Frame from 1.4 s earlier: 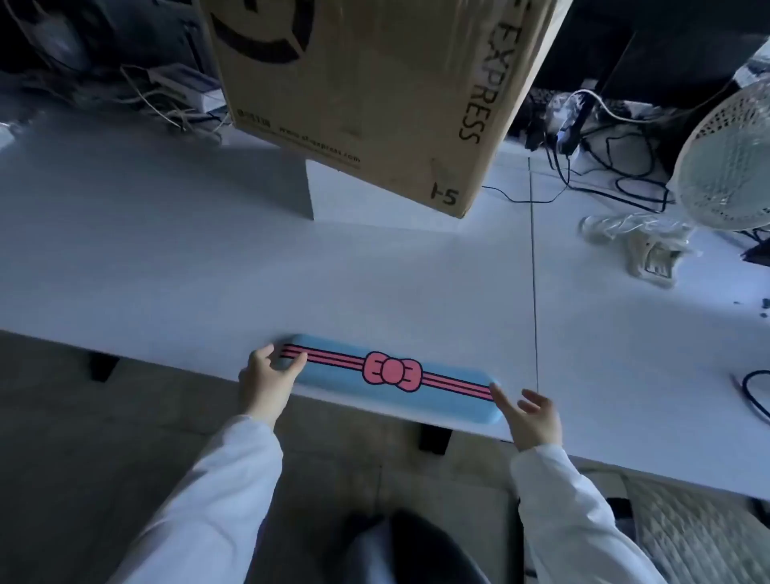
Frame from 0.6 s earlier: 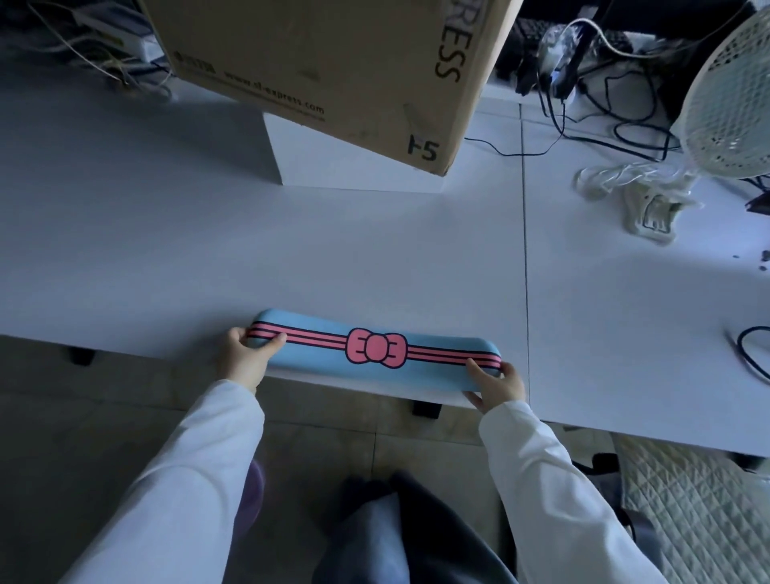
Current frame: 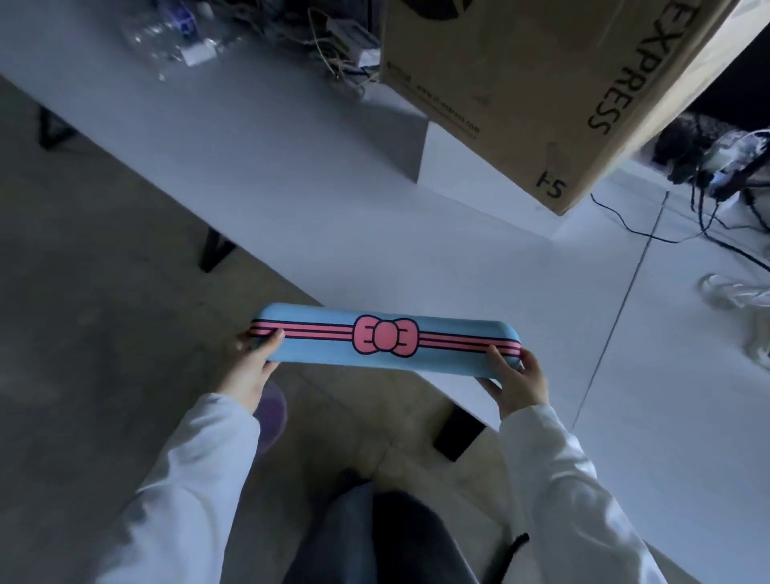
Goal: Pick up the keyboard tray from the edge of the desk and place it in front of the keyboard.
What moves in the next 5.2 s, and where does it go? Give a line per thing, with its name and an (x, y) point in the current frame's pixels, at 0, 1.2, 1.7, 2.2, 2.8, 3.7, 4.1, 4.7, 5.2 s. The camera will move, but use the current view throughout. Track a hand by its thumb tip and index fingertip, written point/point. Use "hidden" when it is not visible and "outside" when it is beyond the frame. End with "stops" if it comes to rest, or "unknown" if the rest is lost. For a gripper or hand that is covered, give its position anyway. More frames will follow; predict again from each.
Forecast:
blue keyboard wrist rest with pink bow: (385, 338) outside outside outside outside outside outside outside outside
left hand: (283, 330)/(279, 323) outside outside outside outside outside outside outside outside
right hand: (489, 346)/(498, 343) outside outside outside outside outside outside outside outside

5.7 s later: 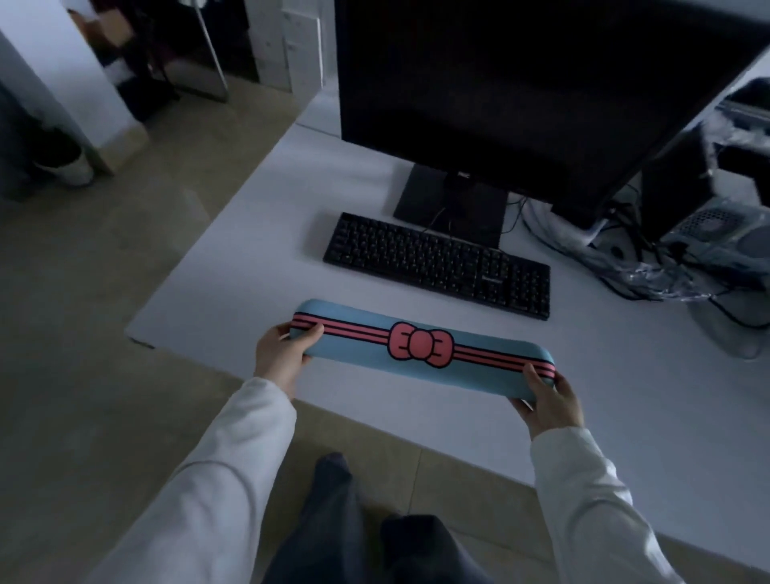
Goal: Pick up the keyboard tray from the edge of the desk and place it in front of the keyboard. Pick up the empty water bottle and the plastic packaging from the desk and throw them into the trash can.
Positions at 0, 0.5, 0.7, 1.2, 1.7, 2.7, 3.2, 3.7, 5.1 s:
blue keyboard wrist rest with pink bow: (421, 348) (419, 376) (416, 374) (412, 372) (412, 373) (427, 348) stops
left hand: (324, 324)/(315, 322) (357, 306)/(341, 299) (360, 301)/(343, 293) (357, 292)/(335, 280) (357, 303)/(345, 289) (355, 304)/(333, 299) (380, 300)/(373, 290) (420, 338)/(416, 310) (649, 420)/(648, 415)
right hand: (523, 364)/(530, 361) (495, 426)/(498, 436) (491, 430)/(490, 439) (498, 424)/(509, 452) (489, 413)/(501, 430) (517, 346)/(531, 352) (500, 333)/(511, 332) (473, 347)/(483, 318) outside

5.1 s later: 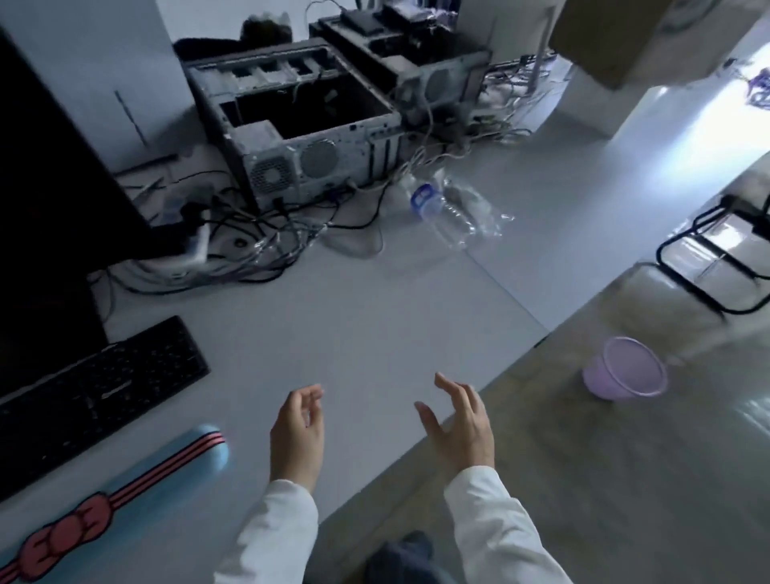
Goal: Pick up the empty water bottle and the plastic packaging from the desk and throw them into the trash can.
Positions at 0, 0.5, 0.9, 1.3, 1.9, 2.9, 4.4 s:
empty water bottle with blue label: (440, 213) (440, 213) (440, 213) (440, 213) (440, 213) (455, 217) (731, 305)
clear plastic cutlery packaging: (474, 206) (474, 206) (474, 206) (474, 206) (474, 206) (497, 199) outside
left hand: (314, 402)/(318, 393) (459, 328)/(455, 325) (452, 264)/(445, 266) (432, 241)/(421, 245) (432, 202)/(412, 218) (465, 207)/(448, 219) (744, 290)/(716, 294)
right hand: (418, 398)/(436, 375) (548, 342)/(556, 339) (534, 271)/(552, 262) (508, 245)/(530, 243) (487, 200)/(507, 204) (500, 211)/(501, 220) outside

